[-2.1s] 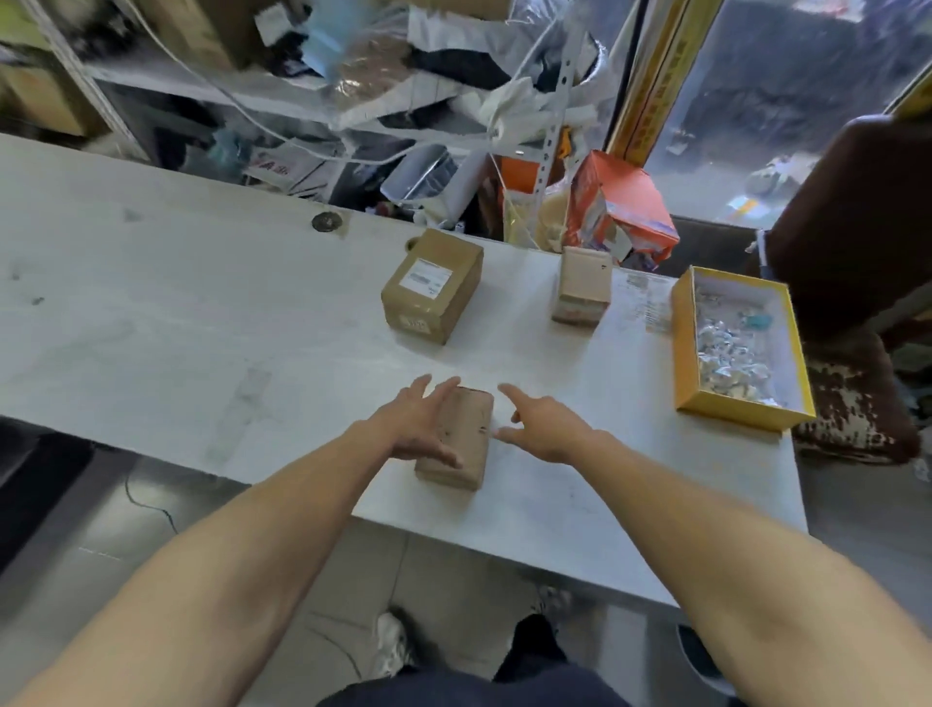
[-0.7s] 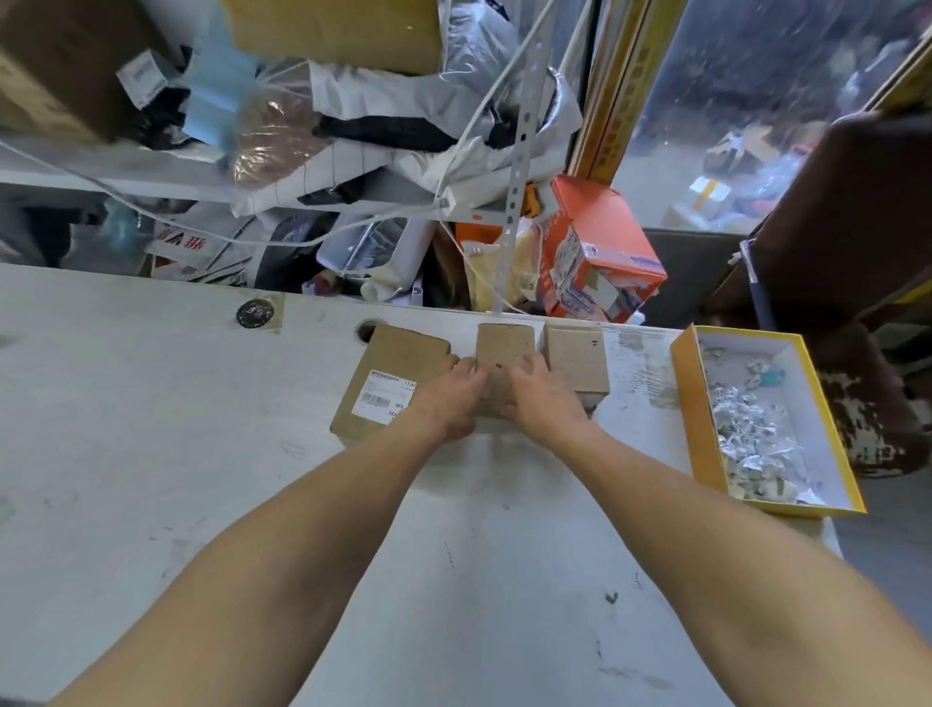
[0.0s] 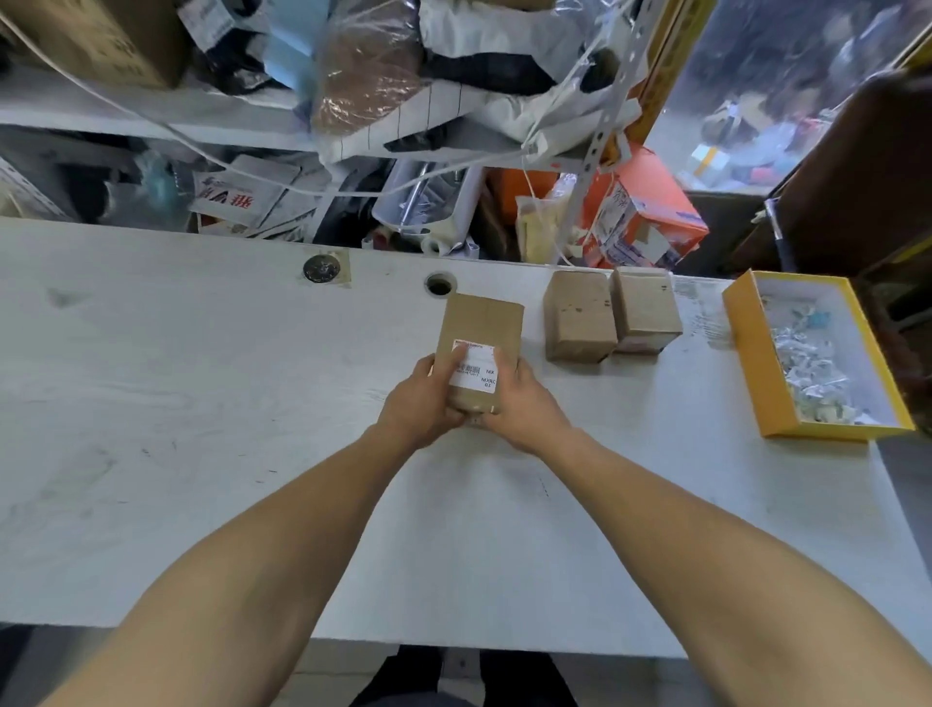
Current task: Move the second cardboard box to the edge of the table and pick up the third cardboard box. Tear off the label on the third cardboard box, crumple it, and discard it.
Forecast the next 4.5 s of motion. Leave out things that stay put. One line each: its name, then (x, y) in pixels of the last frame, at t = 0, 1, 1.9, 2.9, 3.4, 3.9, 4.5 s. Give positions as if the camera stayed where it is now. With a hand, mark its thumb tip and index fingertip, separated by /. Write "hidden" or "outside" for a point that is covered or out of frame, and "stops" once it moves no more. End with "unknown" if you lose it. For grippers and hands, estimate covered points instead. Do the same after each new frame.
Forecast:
larger taped cardboard box: (478, 351) (526, 508) stops
white barcode label: (475, 367) (527, 544) (531, 537) stops
left hand: (469, 414)/(458, 343) (529, 621)/(513, 514) (533, 614)/(520, 501) (536, 612)/(512, 486) (536, 609)/(513, 485) (540, 616)/(515, 487) (538, 617)/(514, 487)
right hand: (466, 418)/(498, 347) (562, 541)/(558, 519) (561, 525)/(560, 514) (560, 523)/(560, 511) (569, 513)/(566, 509) (585, 526)/(571, 502) (576, 517)/(569, 501)

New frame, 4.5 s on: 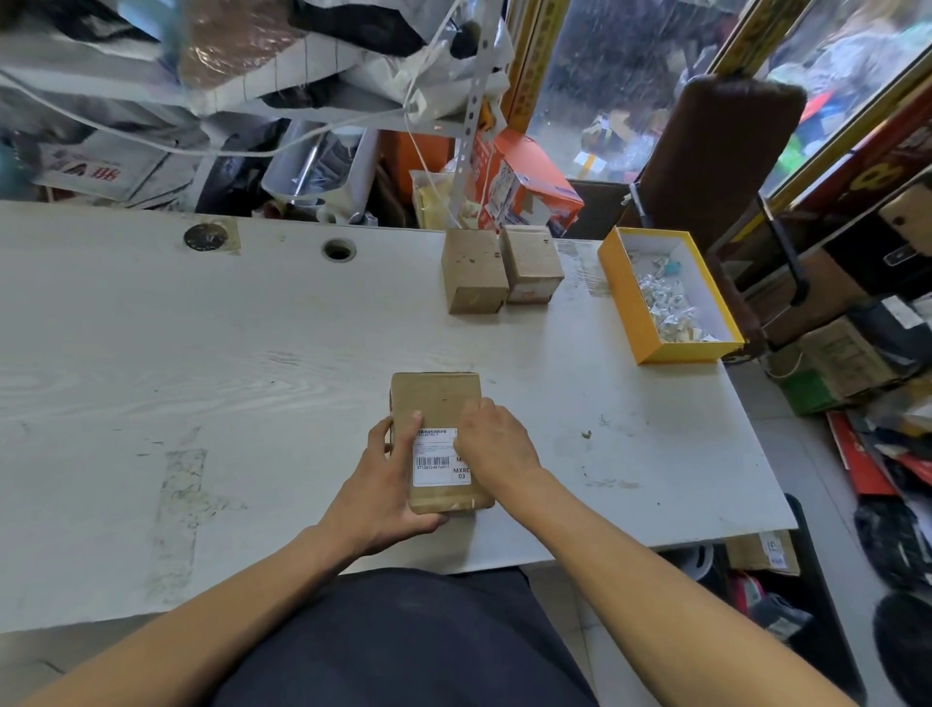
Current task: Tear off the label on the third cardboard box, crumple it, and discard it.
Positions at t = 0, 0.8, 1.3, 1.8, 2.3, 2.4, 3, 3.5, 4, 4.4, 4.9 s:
larger taped cardboard box: (438, 439) (440, 437) (453, 431) (473, 425) (476, 425) (474, 424) (476, 424) (475, 425) (459, 424) (434, 427) (433, 428)
white barcode label: (440, 456) (440, 454) (453, 449) (496, 451) (502, 454) (500, 452) (501, 453) (500, 452) (470, 444) (428, 442) (428, 444)
left hand: (448, 519)/(418, 409) (447, 517)/(419, 407) (448, 505)/(434, 412) (493, 502)/(491, 429) (492, 500)/(494, 431) (492, 499)/(493, 430) (493, 497)/(494, 429) (491, 500)/(490, 429) (461, 501)/(453, 423) (422, 501)/(402, 400) (428, 505)/(398, 399)
right hand: (479, 430)/(472, 418) (466, 426)/(465, 430) (482, 428)/(481, 432) (517, 430)/(516, 440) (519, 432)/(521, 443) (520, 433)/(522, 442) (517, 434)/(518, 442) (518, 440)/(522, 447) (492, 430)/(496, 437) (457, 420)/(461, 427) (448, 435)/(451, 421)

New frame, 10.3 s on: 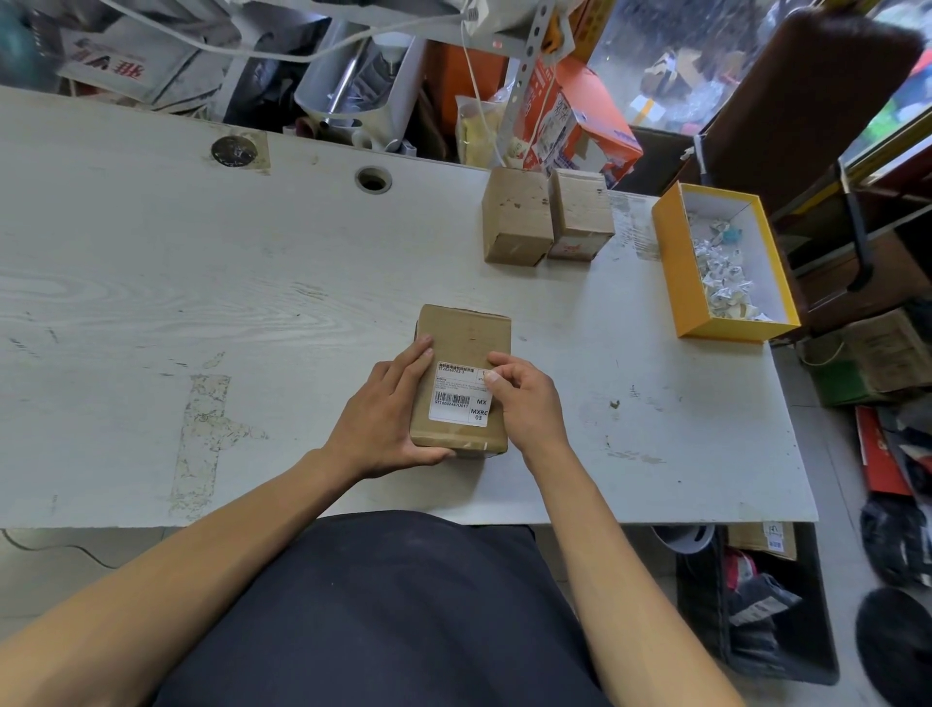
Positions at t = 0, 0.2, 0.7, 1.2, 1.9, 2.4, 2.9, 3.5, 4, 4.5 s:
white barcode label: (460, 395) (460, 395) (467, 382) (471, 367) (465, 347) (509, 320) (485, 316) (478, 299) (488, 310) (479, 269)
left hand: (454, 453)/(432, 349) (454, 453)/(432, 348) (455, 454)/(432, 348) (461, 408)/(443, 315) (458, 376)/(453, 311) (461, 390)/(453, 302) (447, 450)/(445, 323) (471, 347)/(448, 301) (450, 447)/(459, 315) (487, 355)/(460, 322)
right hand: (489, 373)/(482, 387) (488, 375)/(482, 388) (498, 365)/(484, 367) (500, 341)/(489, 357) (490, 320)/(477, 340) (525, 322)/(532, 314) (450, 446)/(487, 320) (461, 373)/(473, 288) (451, 452)/(487, 310) (491, 342)/(499, 264)

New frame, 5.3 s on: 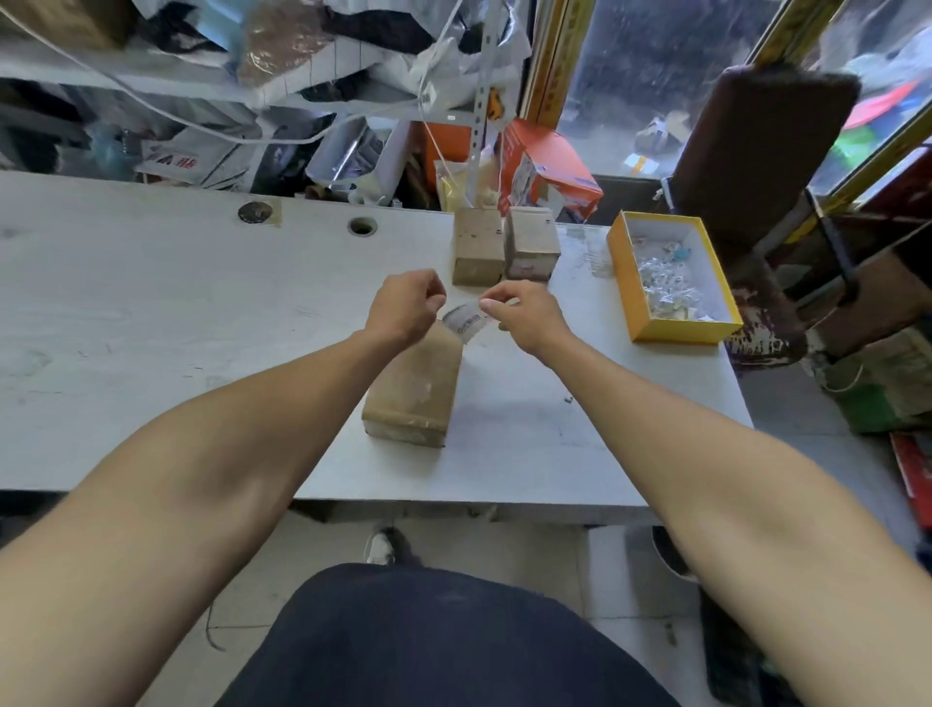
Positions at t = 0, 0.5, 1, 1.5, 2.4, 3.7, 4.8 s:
white barcode label: (466, 319) (535, 390) (563, 410) (539, 399) (531, 397) (571, 397) (599, 317)
left hand: (437, 292)/(440, 296) (523, 365)/(525, 365) (547, 388)/(548, 380) (543, 398)/(539, 383) (532, 379)/(538, 384) (574, 396)/(563, 390) (605, 315)/(604, 310)
right hand: (482, 300)/(480, 303) (562, 376)/(561, 378) (572, 386)/(577, 388) (556, 388)/(554, 388) (545, 385)/(549, 389) (572, 397)/(578, 399) (607, 339)/(640, 329)

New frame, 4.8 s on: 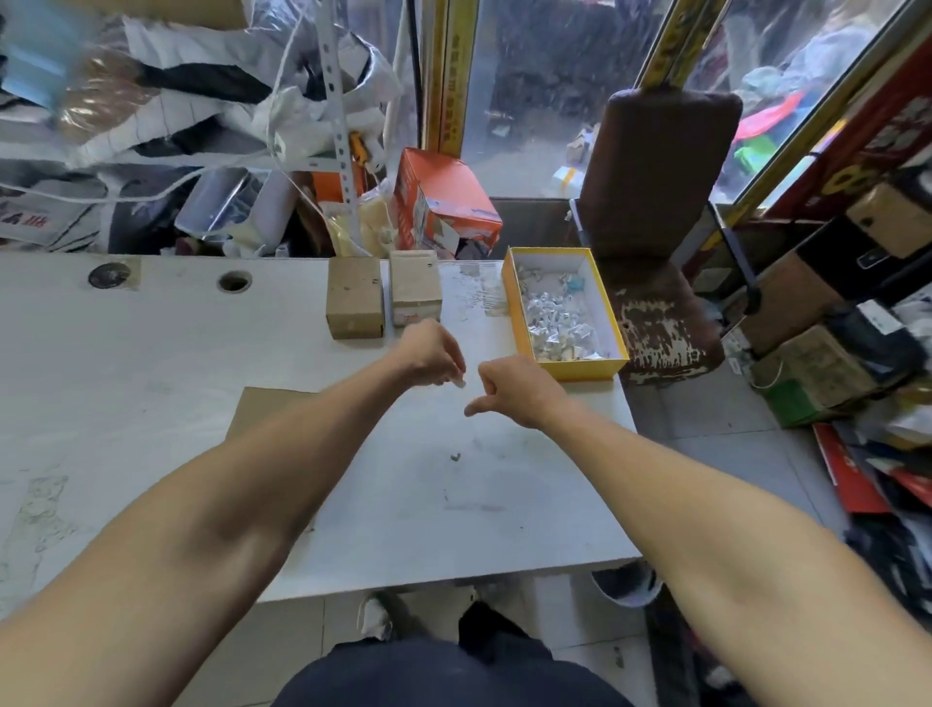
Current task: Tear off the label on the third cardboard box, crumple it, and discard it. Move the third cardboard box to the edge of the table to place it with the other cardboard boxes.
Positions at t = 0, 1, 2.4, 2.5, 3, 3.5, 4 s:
larger taped cardboard box: (271, 430) (271, 430) (271, 430) (271, 430) (285, 446) (280, 312) (279, 291)
white barcode label: (459, 380) (574, 258) hidden hidden hidden hidden hidden
left hand: (464, 378)/(464, 372) (558, 251)/(571, 254) (376, 338)/(350, 322) (331, 359)/(290, 328) (238, 534)/(192, 463) (223, 361)/(211, 305) (220, 332)/(217, 276)
right hand: (465, 407)/(496, 394) (602, 256)/(598, 260) (458, 311)/(463, 319) (405, 339)/(407, 326) (266, 520)/(256, 452) (280, 341)/(271, 299) (277, 318)/(270, 275)

